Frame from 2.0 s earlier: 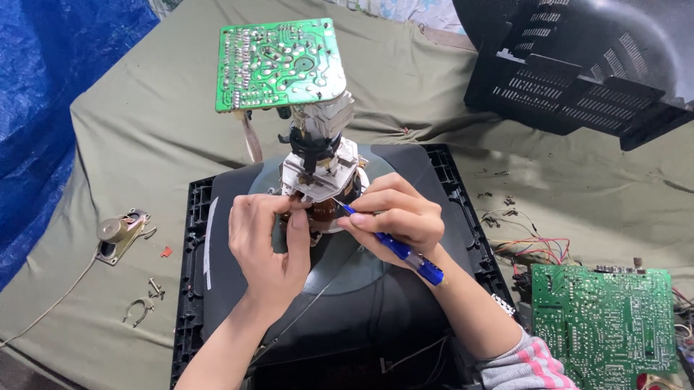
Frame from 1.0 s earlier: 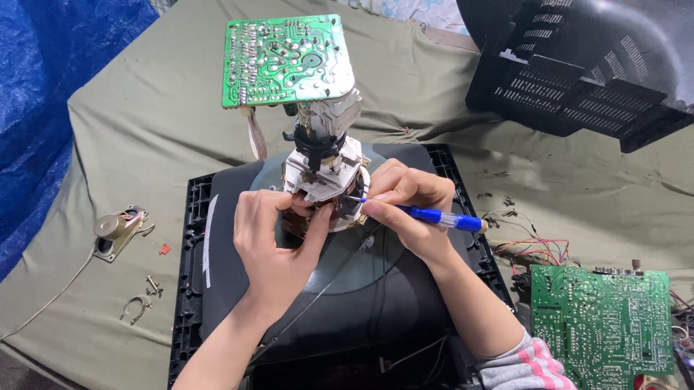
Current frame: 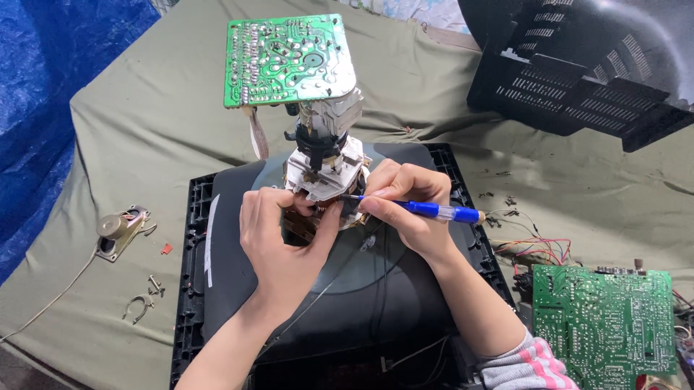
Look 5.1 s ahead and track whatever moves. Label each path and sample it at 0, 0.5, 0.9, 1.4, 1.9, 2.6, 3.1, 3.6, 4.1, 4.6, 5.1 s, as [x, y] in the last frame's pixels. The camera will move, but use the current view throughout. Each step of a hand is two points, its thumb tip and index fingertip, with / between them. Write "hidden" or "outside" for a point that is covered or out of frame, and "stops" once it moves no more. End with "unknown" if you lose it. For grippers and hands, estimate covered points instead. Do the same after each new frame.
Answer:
blue-handled screwdriver: [427, 209] [426, 208] [426, 207] [426, 208] [433, 219] [411, 250] [393, 266] [430, 283] [420, 259] [374, 287] [381, 268]
left hand: [333, 203]/[302, 214] [335, 205]/[303, 214] [335, 204]/[306, 215] [334, 204]/[306, 213] [310, 203]/[304, 215] [323, 205]/[302, 215] [328, 203]/[302, 213] [303, 203]/[278, 189] [243, 171]/[295, 160] [269, 184]/[296, 171] [262, 196]/[289, 175]
right hand: [362, 201]/[378, 206] [359, 202]/[375, 206] [361, 199]/[377, 205] [358, 203]/[373, 207] [365, 205]/[380, 209] [355, 216]/[365, 223] [343, 217]/[357, 230] [406, 233]/[380, 217] [406, 194]/[385, 188] [360, 227]/[359, 193] [354, 232]/[359, 188]

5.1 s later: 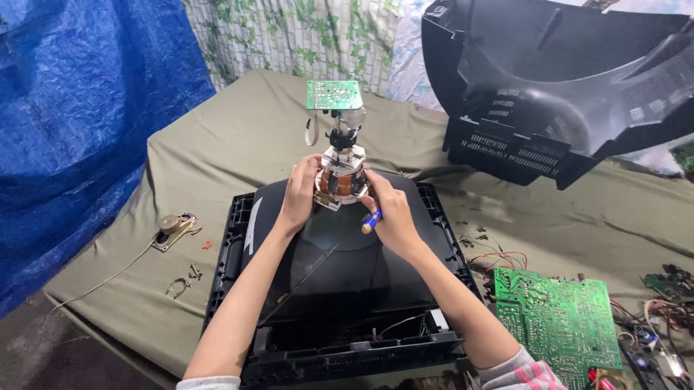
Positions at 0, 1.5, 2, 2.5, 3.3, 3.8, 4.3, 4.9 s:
blue-handled screwdriver: [374, 219] [346, 224] [352, 227] [383, 220] [386, 211] [401, 164] [395, 176] [405, 178]
white deflection yoke with copper coils: [342, 179] [342, 177] [341, 178] [343, 178] [347, 177] [352, 174] stops
left hand: [312, 162]/[324, 160] [315, 166]/[313, 178] [312, 168]/[310, 179] [340, 184]/[333, 150] [353, 167]/[345, 133] [352, 173]/[338, 143] [340, 162]/[329, 141] [335, 170]/[331, 153]
right hand: [359, 194]/[363, 169] [332, 210]/[368, 171] [334, 209]/[362, 169] [358, 200]/[364, 165] [366, 184]/[368, 159] [384, 141]/[366, 128] [375, 153]/[359, 139] [386, 148]/[367, 142]

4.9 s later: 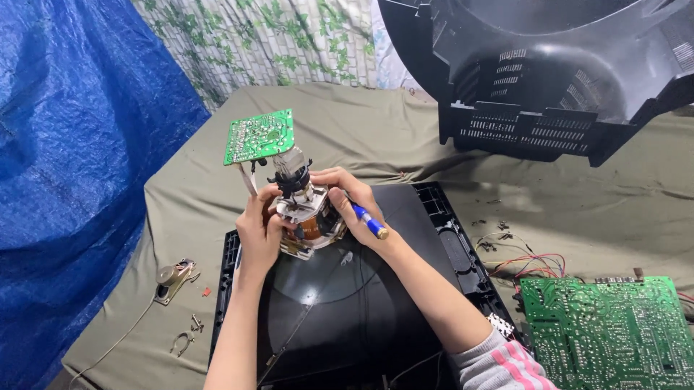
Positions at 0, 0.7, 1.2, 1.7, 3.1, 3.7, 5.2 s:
blue-handled screwdriver: [364, 218] [365, 185] [373, 187] [377, 198] [389, 220] [363, 196] [361, 202]
left hand: [280, 221]/[279, 196] [320, 225]/[276, 187] [295, 213]/[282, 178] [284, 206]/[278, 171] [273, 201]/[288, 184] [349, 251]/[352, 231] [275, 219]/[283, 203]
right hand: [331, 187]/[311, 180] [318, 176]/[299, 171] [335, 176]/[308, 172] [340, 183]/[311, 170] [348, 192]/[323, 184] [341, 196]/[317, 189] [330, 190]/[310, 180]

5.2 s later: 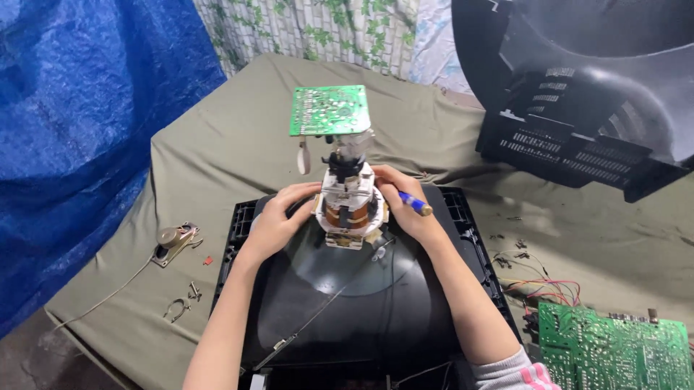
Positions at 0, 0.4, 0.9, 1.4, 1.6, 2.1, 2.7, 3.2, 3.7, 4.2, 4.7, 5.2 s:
blue-handled screwdriver: [411, 202] [407, 199] [407, 195] [407, 194] [408, 195] [411, 198] [409, 201] [413, 196] [446, 192] [452, 202] [450, 291] [421, 311]
small plastic strip with black tip: hidden [299, 179] [284, 188] [245, 185] [248, 183] [280, 226] hidden hidden hidden hidden hidden hidden
left hand: [315, 204]/[326, 188] [299, 184]/[310, 178] [284, 185]/[292, 185] [245, 183]/[242, 178] [240, 182]/[245, 177] [272, 220]/[282, 211] [294, 279]/[282, 231] [381, 243]/[324, 194] [338, 237]/[335, 185] [334, 235]/[324, 180] [382, 281]/[359, 283] [361, 262]/[349, 273]
right hand: [380, 182]/[359, 168] [375, 180]/[354, 168] [375, 180]/[353, 171] [376, 178]/[354, 169] [376, 179]/[353, 171] [377, 179]/[357, 169] [382, 186]/[352, 170] [381, 187]/[352, 172] [406, 171]/[383, 154] [427, 160]/[419, 171] [417, 259]/[422, 257] [389, 281]/[394, 285]

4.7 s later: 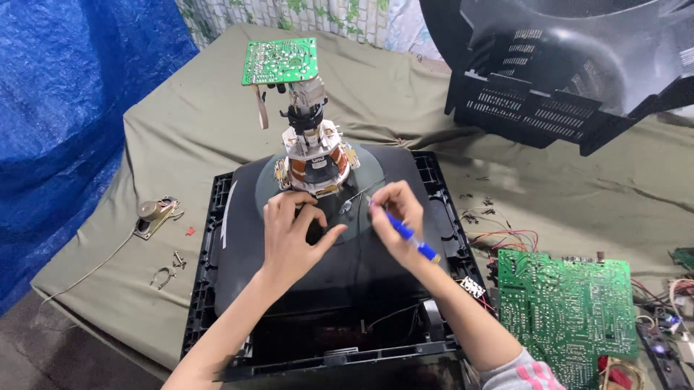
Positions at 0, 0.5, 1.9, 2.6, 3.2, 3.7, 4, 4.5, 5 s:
blue-handled screwdriver: [403, 231] [379, 250] [375, 249] [371, 269] [371, 267] [371, 277] [390, 247] [432, 231] [417, 237]
left hand: [342, 226]/[320, 228] [320, 208]/[309, 217] [316, 208]/[306, 215] [313, 206]/[306, 205] [311, 210]/[311, 201] [307, 214]/[312, 214] [343, 221]/[342, 208] [360, 216]/[349, 211] [346, 204]/[340, 206]
right hand: [374, 205]/[378, 203] [350, 227]/[354, 229] [344, 218]/[344, 225] [339, 223]/[334, 224] [339, 218]/[336, 221] [342, 222]/[340, 228] [358, 213]/[363, 210] [413, 196]/[387, 216] [384, 209]/[375, 209]

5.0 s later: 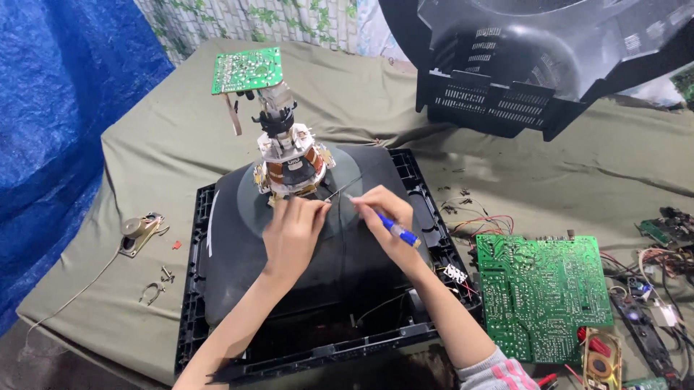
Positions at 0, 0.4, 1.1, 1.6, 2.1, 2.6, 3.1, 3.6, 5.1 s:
blue-handled screwdriver: [391, 226] [369, 230] [334, 216] [339, 224] [350, 221] hidden hidden hidden hidden
left hand: [324, 202]/[319, 205] [323, 197]/[318, 202] [391, 264]/[395, 235] [362, 258]/[390, 247] [297, 219]/[269, 182] [335, 237]/[266, 160] [337, 241]/[272, 164] [310, 221]/[285, 209] [308, 219]/[302, 206]
right hand: [359, 202]/[351, 204] [349, 217]/[358, 222] [350, 218]/[344, 216] [364, 235]/[367, 249] [356, 228]/[346, 215] [351, 229]/[325, 201] [340, 223]/[314, 194] [347, 241]/[324, 206] [350, 239]/[331, 209]

